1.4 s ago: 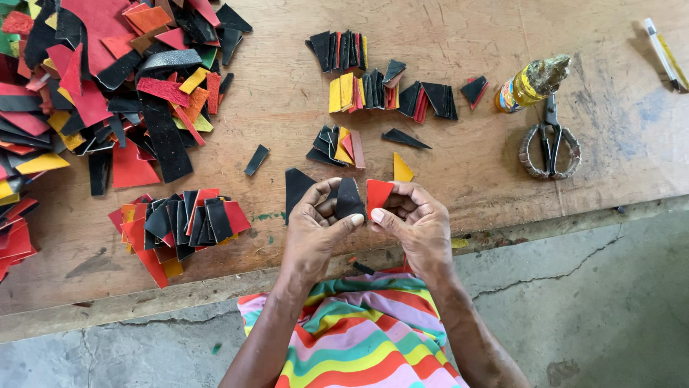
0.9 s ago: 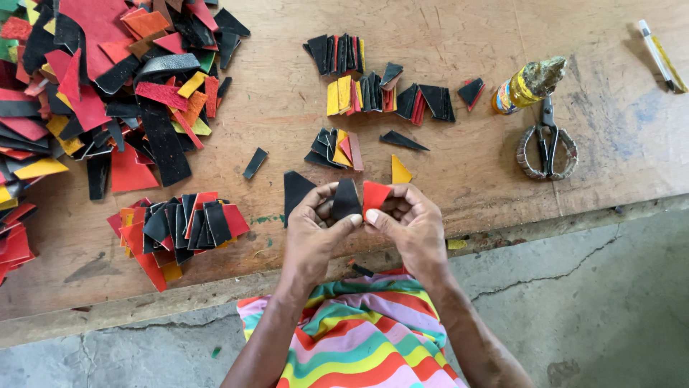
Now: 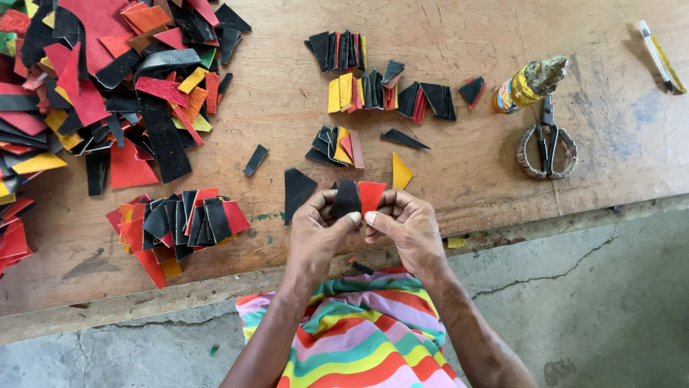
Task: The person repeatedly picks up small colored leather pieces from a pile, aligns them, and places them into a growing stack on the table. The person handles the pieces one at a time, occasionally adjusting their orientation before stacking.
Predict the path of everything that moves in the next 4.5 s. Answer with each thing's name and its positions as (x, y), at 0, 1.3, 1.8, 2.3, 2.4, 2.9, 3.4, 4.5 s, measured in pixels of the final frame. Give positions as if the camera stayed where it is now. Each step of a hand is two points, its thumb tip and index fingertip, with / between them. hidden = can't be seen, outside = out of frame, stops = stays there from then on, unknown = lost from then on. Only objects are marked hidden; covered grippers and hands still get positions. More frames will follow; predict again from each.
red four-sided leather piece: (370, 197) (374, 202) (374, 203) (374, 202) (374, 201) (372, 204) (374, 210) (370, 213)
left hand: (358, 215)/(352, 195) (359, 220)/(356, 194) (357, 211)/(356, 194) (354, 204)/(355, 190) (353, 204)/(354, 189) (358, 209)/(353, 189) (357, 211)/(353, 188) (352, 201)/(351, 186)

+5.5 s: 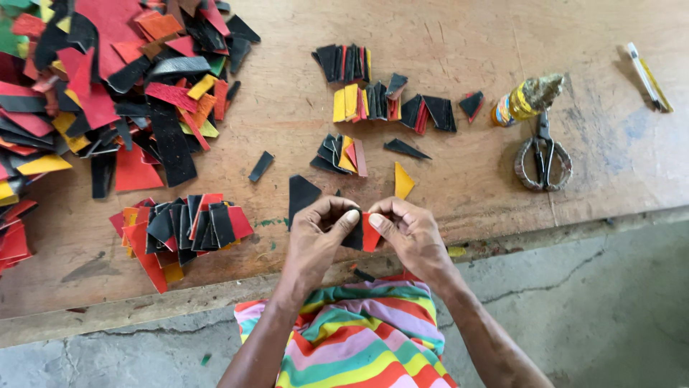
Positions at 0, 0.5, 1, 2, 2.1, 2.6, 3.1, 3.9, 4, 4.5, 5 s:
black tapered leather piece: (353, 226) (353, 239) (343, 226) (335, 241) (316, 242) (219, 209) (223, 213) stops
red four-sided leather piece: (370, 230) (370, 237) (367, 222) (354, 235) (335, 234) (239, 212) (241, 203) stops
brown rectangular leather piece: (361, 157) (361, 157) (361, 157) (361, 157) (361, 157) (361, 157) (383, 179) (413, 209) (415, 208) (430, 199) (444, 192)
left hand: (356, 213)/(357, 207) (356, 224)/(357, 220) (364, 232)/(356, 212) (346, 236)/(341, 221) (325, 234)/(324, 220) (234, 213)/(238, 191) (340, 177)/(356, 140) (351, 165)/(364, 146) (348, 164)/(359, 147) (329, 126)/(327, 108) (326, 61)/(345, 36)
right hand: (374, 220)/(370, 216) (365, 226)/(365, 223) (368, 239)/(358, 232) (354, 254)/(349, 252) (353, 264)/(349, 241) (389, 227)/(388, 218) (369, 153)/(364, 132) (414, 220)/(413, 209) (419, 214)/(418, 203) (432, 201)/(431, 192) (442, 191)/(439, 185)

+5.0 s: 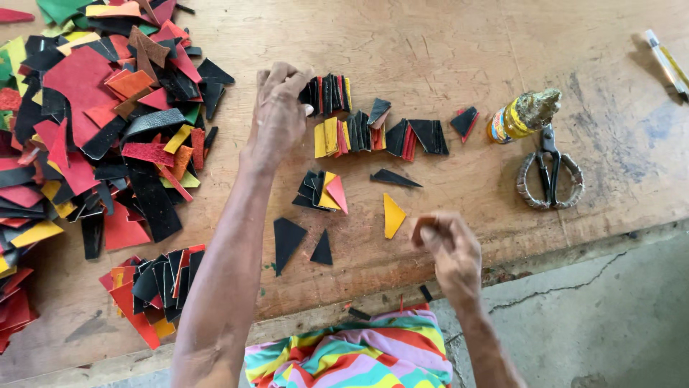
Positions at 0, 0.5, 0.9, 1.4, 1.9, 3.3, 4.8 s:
brown rectangular leather piece: (425, 230) (346, 87) (342, 87) (338, 83) (334, 82) (403, 238) (380, 241)
narrow black leather strip: hidden hidden hidden hidden hidden (358, 249) (335, 265)
left hand: (292, 102)/(308, 75) (304, 114)/(308, 93) (298, 111)/(310, 87) (298, 110)/(304, 95) (292, 110)/(297, 107) (355, 257)/(350, 241) (340, 277)/(344, 255)
right hand: (424, 228)/(422, 220) (348, 82)/(341, 82) (343, 81)/(337, 82) (340, 79)/(334, 79) (336, 82)/(335, 82) (409, 239)/(405, 226) (389, 239)/(379, 233)

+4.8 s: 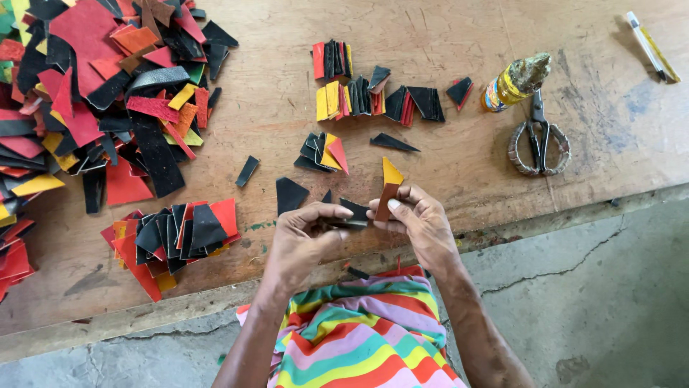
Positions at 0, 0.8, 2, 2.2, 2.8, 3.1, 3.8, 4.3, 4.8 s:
brown rectangular leather piece: (386, 203) (365, 225) (360, 224) (359, 223) (392, 201) (395, 207) (370, 211) (358, 224) (396, 259)
narrow black leather strip: (342, 223) (342, 222) (345, 222) (345, 222) (324, 217) (337, 198) (282, 228) (324, 227) (345, 225)
black angular leather piece: (354, 210) (354, 210) (354, 210) (354, 210) (354, 210) (354, 210) (354, 210) (346, 222) (374, 243)
left hand: (347, 234)/(351, 213) (342, 224)/(339, 208) (343, 222)/(344, 210) (343, 222)/(344, 210) (324, 218)/(319, 203) (336, 200)/(334, 188) (276, 222)/(276, 206) (316, 229)/(318, 225) (338, 220)/(337, 213)
right hand: (394, 204)/(384, 198) (371, 228)/(367, 212) (365, 226)/(363, 211) (365, 226)/(363, 211) (396, 203)/(395, 188) (399, 211)/(398, 196) (371, 226)/(369, 206) (362, 223)/(359, 214) (390, 251)/(389, 244)

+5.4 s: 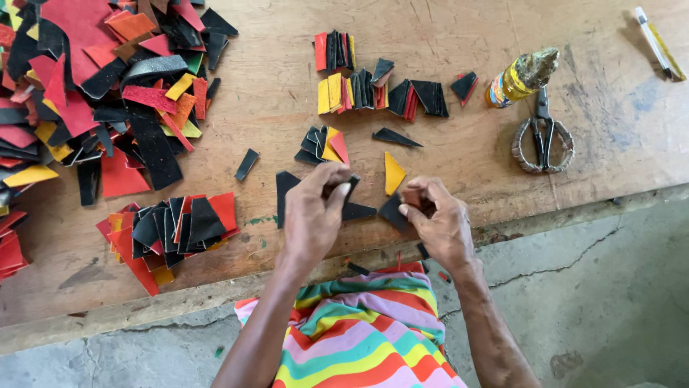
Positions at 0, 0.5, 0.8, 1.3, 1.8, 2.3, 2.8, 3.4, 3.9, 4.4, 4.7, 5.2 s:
brown rectangular leather piece: (411, 199) (419, 206) (407, 210) (380, 230) (378, 225) (370, 226) (361, 229) (418, 207) (397, 220) (367, 227) stops
narrow black leather strip: (350, 191) (357, 178) (352, 183) stops
black wedge-shaped leather piece: (360, 211) (360, 211) (359, 221) (343, 233) (347, 223) (350, 222) (324, 223) (324, 225) (348, 221) stops
left hand: (345, 187)/(343, 170) (344, 185)/(352, 171) (343, 226)/(350, 212) (348, 233)/(342, 225) (345, 223)/(343, 205) (348, 225)/(347, 208) (316, 221)/(317, 203) (324, 225)/(325, 207) (339, 219)/(350, 206) (346, 229)/(350, 208) stops
right hand: (402, 209)/(410, 187) (419, 209)/(419, 186) (413, 212)/(412, 195) (386, 230)/(385, 213) (384, 224)/(383, 211) (377, 225)/(374, 210) (367, 228)/(366, 215) (426, 204)/(428, 195) (410, 217)/(410, 205) (378, 224)/(376, 213) (374, 229)/(374, 213) (372, 226)/(370, 213)

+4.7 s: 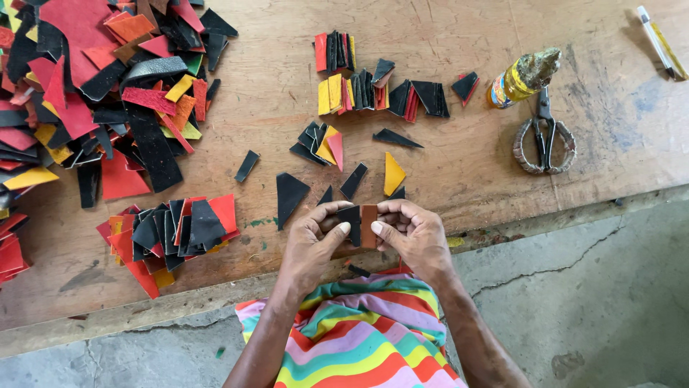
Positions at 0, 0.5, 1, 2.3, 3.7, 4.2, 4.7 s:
red triangular leather piece: (336, 149) (336, 149) (336, 149) hidden (368, 206) (362, 208) (360, 207)
black wedge-shaped leather piece: (350, 223) (349, 223) (350, 223) (355, 207) (349, 205) (338, 213) (340, 208)
left hand: (348, 226)/(352, 207) (347, 224)/(353, 206) (350, 224)/(351, 205) (347, 200)/(328, 147) (345, 206)/(348, 194) (338, 213)/(339, 198) (338, 210)/(337, 193)
right hand: (376, 226)/(377, 210) (374, 223)/(373, 209) (372, 221)/(377, 207) (355, 155)/(345, 141) (376, 216)/(375, 200) (368, 216)/(367, 204) (364, 214)/(363, 203)

